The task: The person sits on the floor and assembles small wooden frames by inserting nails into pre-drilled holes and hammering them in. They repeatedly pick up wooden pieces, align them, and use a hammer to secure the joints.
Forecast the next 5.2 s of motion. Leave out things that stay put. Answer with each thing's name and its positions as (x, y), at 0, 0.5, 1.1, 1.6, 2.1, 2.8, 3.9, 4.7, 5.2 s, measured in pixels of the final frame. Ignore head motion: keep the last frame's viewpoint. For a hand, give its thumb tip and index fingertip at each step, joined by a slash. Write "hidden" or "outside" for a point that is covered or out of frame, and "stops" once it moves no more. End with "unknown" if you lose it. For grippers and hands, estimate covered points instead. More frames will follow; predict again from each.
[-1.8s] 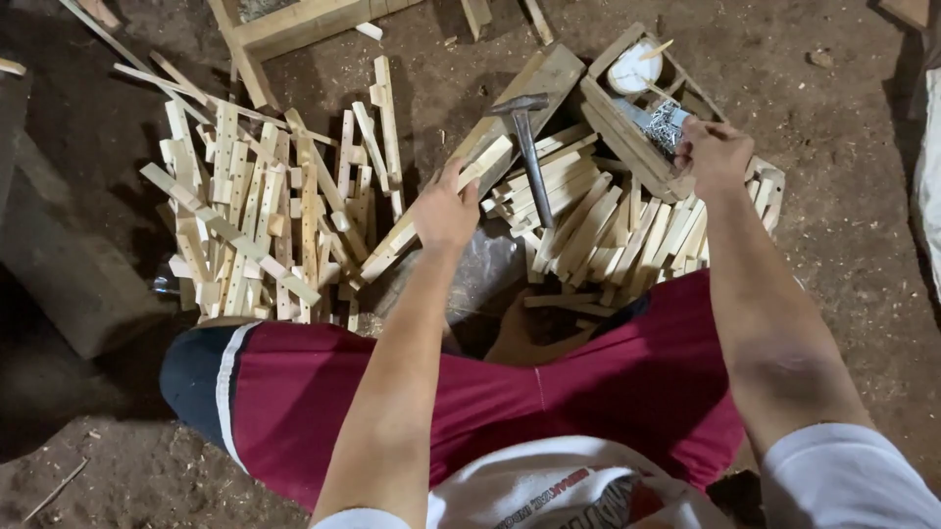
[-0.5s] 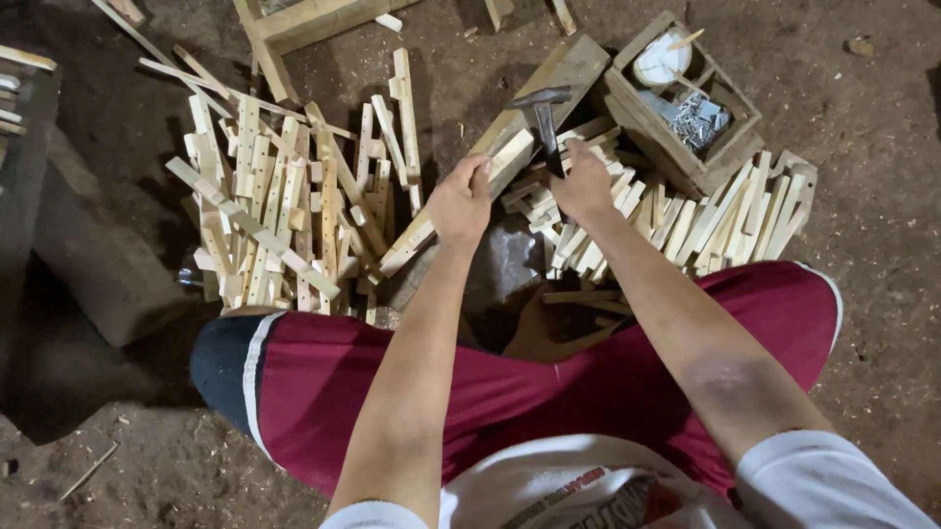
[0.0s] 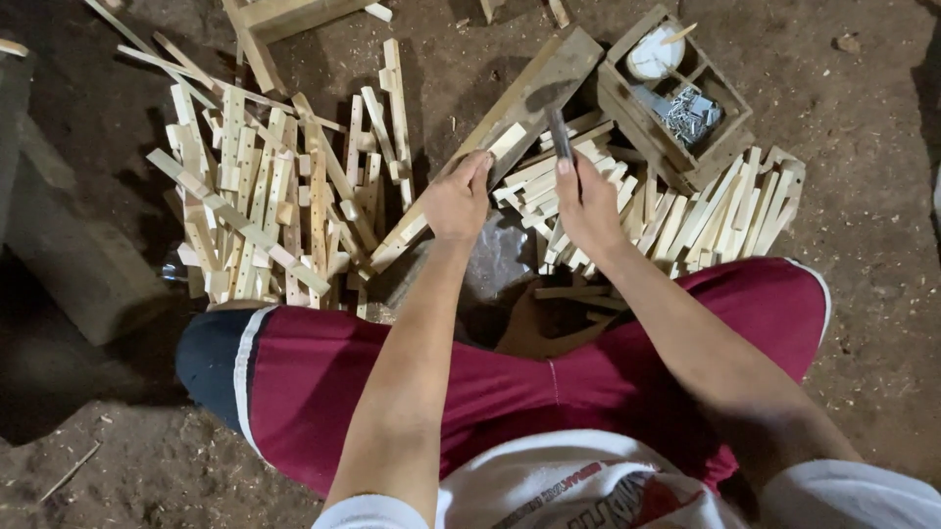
metal hammer: (556, 126) (512, 163) (521, 160) (515, 168) (521, 159) (516, 152) (560, 107) stops
left hand: (488, 163)/(490, 153) (478, 174)/(480, 169) (486, 180)/(471, 165) (487, 177)/(475, 163) (490, 176)/(478, 168) (485, 172)/(476, 161) (495, 171)/(478, 161) (499, 169)/(490, 159) (497, 172)/(497, 165)
right hand: (556, 166)/(553, 165) (536, 205)/(532, 165) (535, 199)/(527, 169) (529, 203)/(522, 191) (531, 197)/(525, 198) (518, 185)/(529, 200) (685, 134)/(683, 127) (500, 147)/(505, 154) (504, 163)/(501, 158)

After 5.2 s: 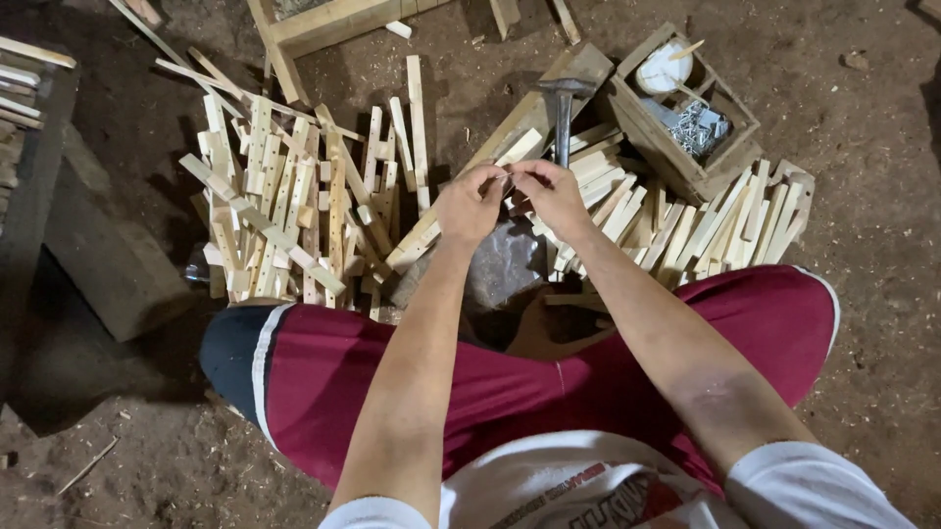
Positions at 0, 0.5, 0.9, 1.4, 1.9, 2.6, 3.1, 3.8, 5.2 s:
metal hammer: (563, 118) (563, 118) (573, 118) (550, 163) (560, 154) (541, 165) (531, 169) (524, 166) (523, 165)
left hand: (507, 181)/(508, 173) (500, 175)/(500, 171) (495, 175)/(494, 174) (493, 173)/(495, 166) (491, 177)/(493, 164) (487, 176)/(491, 166) (496, 172)/(493, 172) (497, 169)/(493, 181) (501, 183)/(492, 177)
right hand: (514, 172)/(511, 167) (527, 162)/(521, 159) (564, 160)/(573, 146) (563, 212)/(563, 170) (569, 199)/(575, 162) (554, 208)/(554, 166) (545, 211)/(541, 171) (542, 209)/(540, 173) (538, 202)/(532, 173)

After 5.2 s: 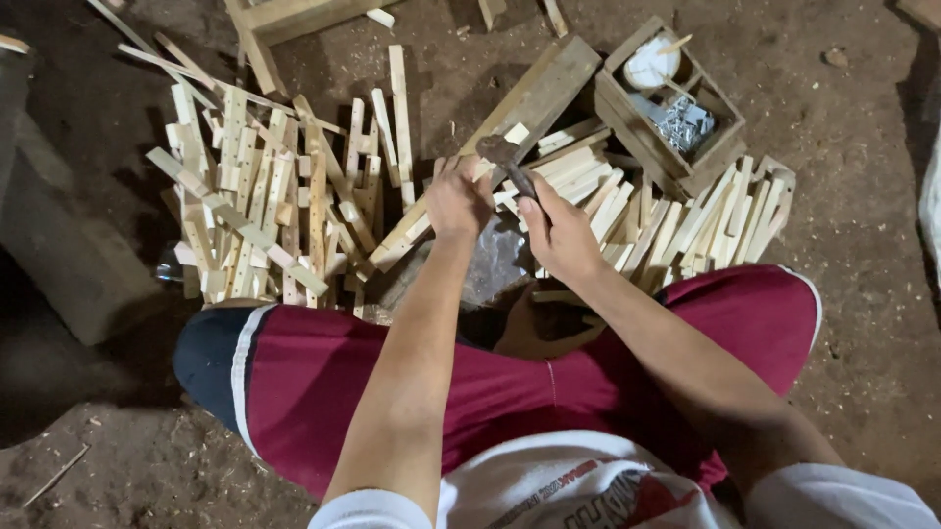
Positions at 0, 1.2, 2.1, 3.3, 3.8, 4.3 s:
metal hammer: (510, 166) (543, 110) (546, 135) stops
wooden strip with drilled holes: (448, 195) (450, 198) (464, 178) (456, 199) stops
left hand: (487, 181)/(478, 175) (464, 197)/(453, 181) (485, 190)/(469, 191) (488, 171)/(479, 145) (476, 171)/(474, 148) (478, 171)/(470, 158)
right hand: (525, 203)/(519, 173) (535, 153)/(554, 124) (575, 137)/(578, 134) (732, 118)/(737, 128) (731, 147)/(743, 128) (659, 134)/(655, 132)

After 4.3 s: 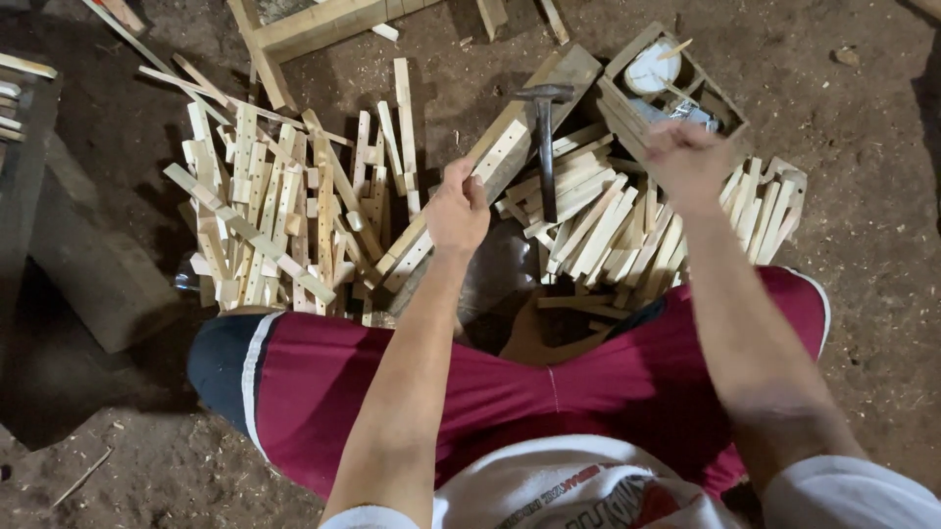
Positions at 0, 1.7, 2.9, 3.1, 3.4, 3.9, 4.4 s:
metal hammer: (545, 144) (545, 144) (566, 127) (581, 126) (544, 165) (519, 178) (516, 183)
right hand: (661, 139)/(656, 137) (607, 149)/(602, 142) (559, 158)/(563, 157) (571, 160)/(563, 177) (556, 197)/(548, 179) (532, 215)/(531, 219) (533, 211)/(529, 216)

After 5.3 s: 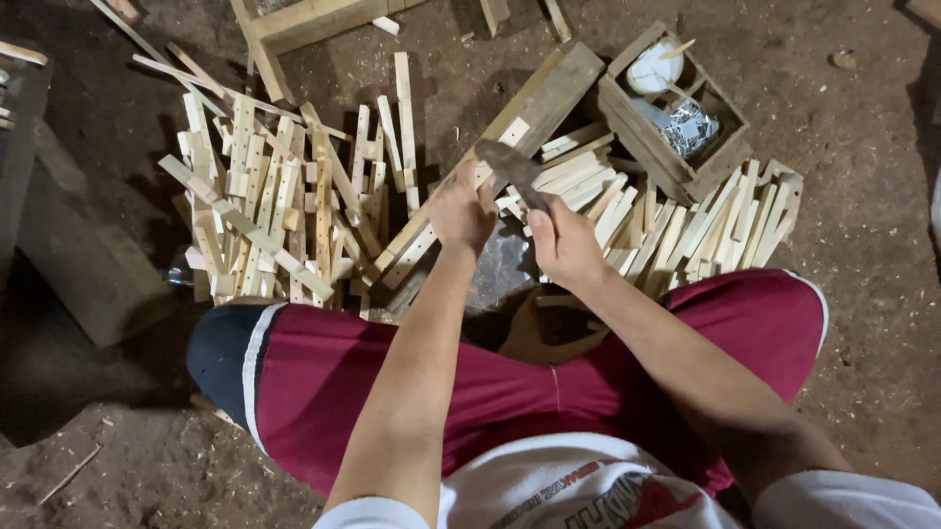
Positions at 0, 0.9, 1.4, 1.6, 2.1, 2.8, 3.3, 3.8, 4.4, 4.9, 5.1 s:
metal hammer: (518, 176) (512, 177) (556, 117) (546, 124) (551, 137) stops
wooden strip with drilled holes: (453, 203) (457, 202) (448, 210) (439, 189) (443, 185) (448, 215) stops
left hand: (493, 183)/(479, 173) (491, 191)/(481, 192) (471, 197)/(459, 187) (442, 170)/(426, 176) (438, 182)/(438, 209) (485, 192)/(462, 186) (481, 195)/(465, 179) (479, 191)/(465, 179) (482, 188)/(468, 174) (484, 181)/(479, 176) (477, 179)/(476, 175)
right hand: (529, 213)/(529, 214) (527, 209)/(537, 221) (560, 157)/(565, 143) (545, 164)/(547, 162) (548, 156)/(536, 157) (677, 143)/(679, 137) (694, 135)/(694, 129) (682, 151)/(699, 154) (696, 132)/(703, 138) (490, 168)/(487, 169) (488, 176)/(486, 181)

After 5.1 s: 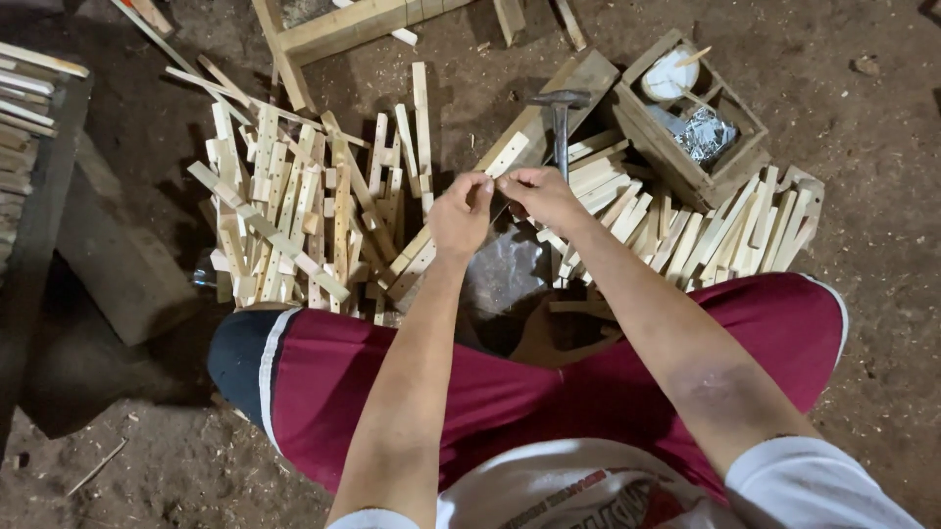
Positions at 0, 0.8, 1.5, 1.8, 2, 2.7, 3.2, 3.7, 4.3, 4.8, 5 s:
metal hammer: (560, 138) (564, 158) (512, 200) (507, 194) (513, 188) (517, 184) (515, 179) (513, 179) (513, 182) (552, 140) (543, 147)
left hand: (491, 183)/(491, 178) (483, 188)/(485, 182) (479, 197)/(480, 187) (484, 185)/(482, 181) (486, 189)/(485, 187) (490, 201)/(479, 180) (495, 197)/(484, 179) (493, 198)/(484, 180) (494, 195)/(484, 179) (492, 198)/(477, 180) (477, 190)/(461, 190)
right hand: (502, 180)/(500, 184) (563, 189)/(559, 192) (528, 221)/(527, 210) (528, 222)/(524, 210) (530, 225)/(525, 210) (537, 215)/(526, 201) (537, 216)/(526, 211) (530, 217)/(525, 215) (526, 213)/(532, 220) (553, 180)/(565, 166) (541, 186)/(552, 170)

